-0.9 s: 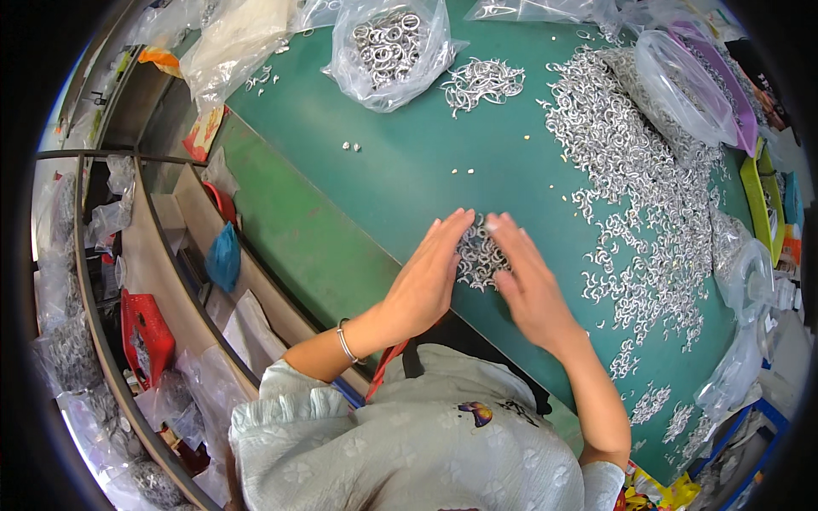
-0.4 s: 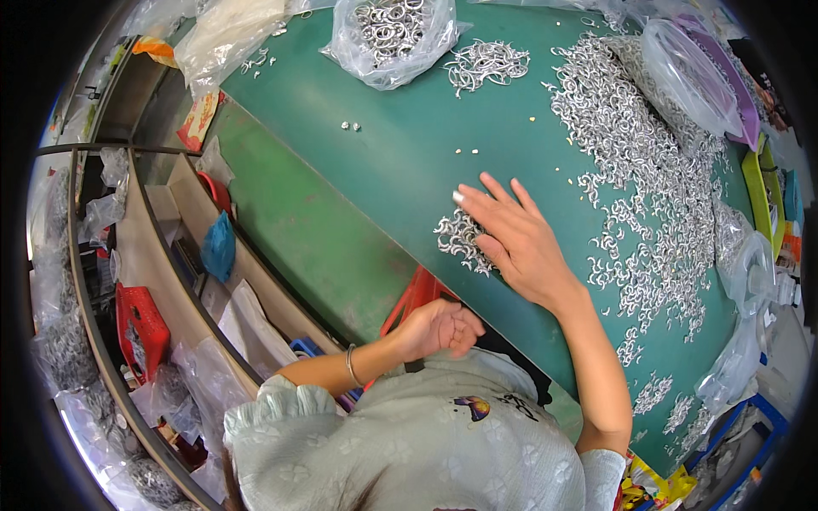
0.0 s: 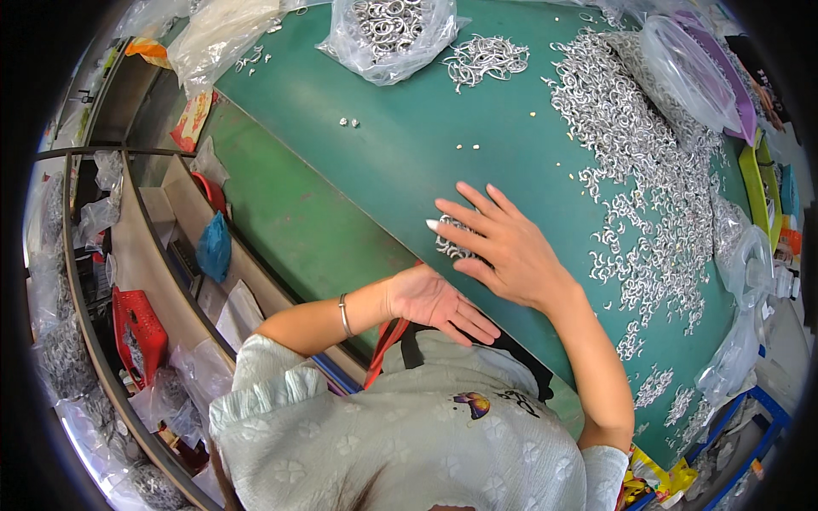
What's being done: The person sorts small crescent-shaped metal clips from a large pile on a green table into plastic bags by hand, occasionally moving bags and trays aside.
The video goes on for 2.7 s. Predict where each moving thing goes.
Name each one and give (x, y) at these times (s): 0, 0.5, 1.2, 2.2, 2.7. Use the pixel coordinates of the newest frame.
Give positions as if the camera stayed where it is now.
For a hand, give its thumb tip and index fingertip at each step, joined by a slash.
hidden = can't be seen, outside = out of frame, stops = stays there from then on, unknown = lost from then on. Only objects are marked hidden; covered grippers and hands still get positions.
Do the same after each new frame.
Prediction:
small pile of metal clips: (460, 240) (466, 254) (469, 264) (479, 273) (484, 274)
right hand: (461, 264)/(442, 224) (481, 276)/(471, 234) (475, 300)/(471, 242) (500, 284)/(487, 233) (510, 282)/(508, 229)

